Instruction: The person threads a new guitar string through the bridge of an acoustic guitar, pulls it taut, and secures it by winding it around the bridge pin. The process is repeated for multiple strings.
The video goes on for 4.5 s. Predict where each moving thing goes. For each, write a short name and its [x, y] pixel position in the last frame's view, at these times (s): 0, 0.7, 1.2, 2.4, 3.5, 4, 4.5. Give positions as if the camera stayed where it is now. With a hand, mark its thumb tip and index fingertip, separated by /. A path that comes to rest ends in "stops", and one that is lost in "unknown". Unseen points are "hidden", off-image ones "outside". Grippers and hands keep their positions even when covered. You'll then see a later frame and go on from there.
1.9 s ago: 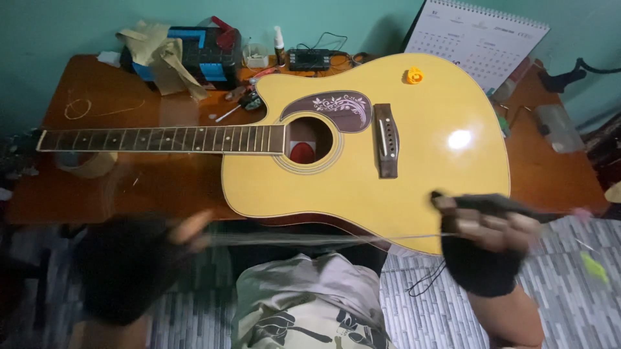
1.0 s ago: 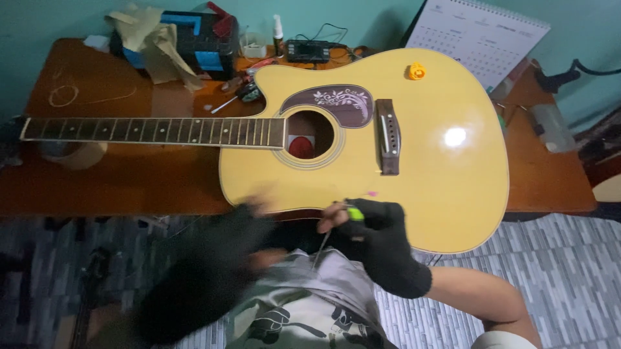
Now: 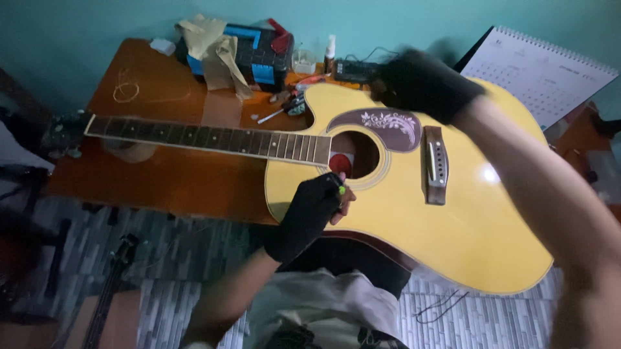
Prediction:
bunch of guitar strings with green and pink tags: [340, 199] [323, 193] [323, 192] [444, 158] [481, 193] [467, 190] [465, 186]
small clear plastic cup of bridge pins: [304, 61] [314, 77] [319, 86] [531, 173] stops
left hand: [346, 187]/[350, 198] [329, 181]/[335, 198] [329, 191]/[334, 199] [448, 158]/[453, 156] [489, 192]/[478, 201] [478, 183]/[476, 191] [475, 190]/[484, 189]
right hand: [381, 95]/[386, 95] [298, 78]/[303, 77] [334, 83]/[322, 83] [542, 201]/[565, 177] [515, 185]/[515, 191] [507, 209]/[513, 192] [505, 195]/[508, 186]

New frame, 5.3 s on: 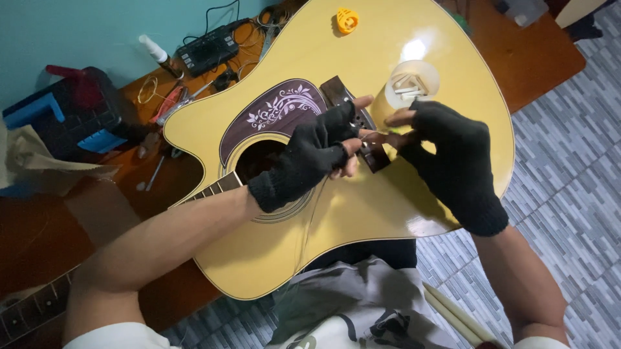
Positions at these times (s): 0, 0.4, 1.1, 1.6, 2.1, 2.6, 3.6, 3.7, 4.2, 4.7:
left hand: [360, 142]/[367, 96] [364, 141]/[376, 121] [362, 131]/[368, 142] [356, 119]/[357, 137] [363, 135]/[373, 141] [359, 130]/[365, 132] [362, 145]/[372, 141] [364, 146]/[373, 143] [363, 151]/[374, 143] [360, 143]/[372, 143]
right hand: [388, 139]/[391, 121] [403, 135]/[405, 126] [406, 121]/[413, 110] [399, 140]/[396, 127] [400, 136]/[396, 126] [397, 150]/[402, 108] [370, 102]/[367, 96] [376, 103]/[370, 95] [397, 106]/[386, 100] [386, 112]/[382, 106]

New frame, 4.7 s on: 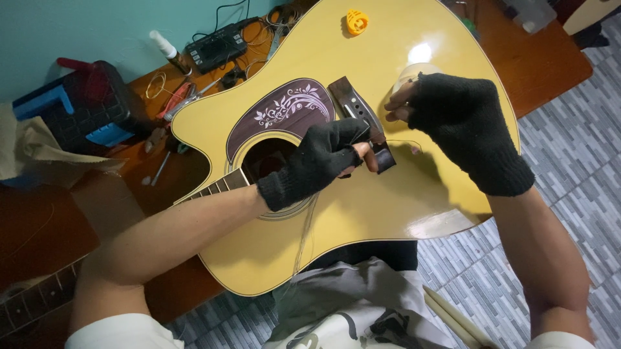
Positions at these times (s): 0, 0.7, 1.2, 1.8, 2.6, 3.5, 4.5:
right hand: [394, 114]/[391, 108] [408, 149]/[410, 128] [408, 126]/[406, 119] [388, 138]/[389, 138] [420, 140]/[424, 131] [407, 154]/[408, 148] [410, 133]/[400, 150]

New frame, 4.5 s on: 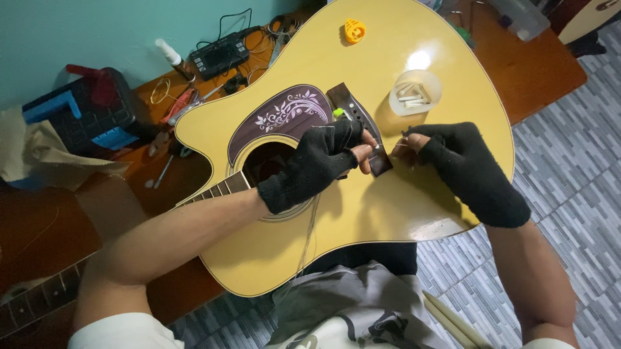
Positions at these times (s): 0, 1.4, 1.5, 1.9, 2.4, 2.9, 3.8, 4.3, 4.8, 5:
small clear plastic cup of bridge pins: [414, 94] [414, 94] [414, 94] [414, 94] [414, 94] [414, 94] hidden hidden [418, 97] [412, 80]
left hand: [369, 145]/[374, 142] [357, 138]/[377, 149] [359, 148]/[378, 148] [362, 139]/[376, 147] [364, 144]/[378, 150] [359, 137]/[376, 141] [368, 147]/[385, 149] [367, 150]/[385, 152] [368, 149]/[375, 162] [366, 149]/[380, 154]
right hand: [407, 137]/[397, 153] [404, 145]/[400, 136] [403, 147]/[400, 139] [400, 153]/[397, 148] [405, 148]/[403, 140] [437, 127]/[425, 104] [375, 124]/[373, 101] [387, 107]/[383, 97] [416, 134]/[414, 57] [410, 103]/[407, 40]

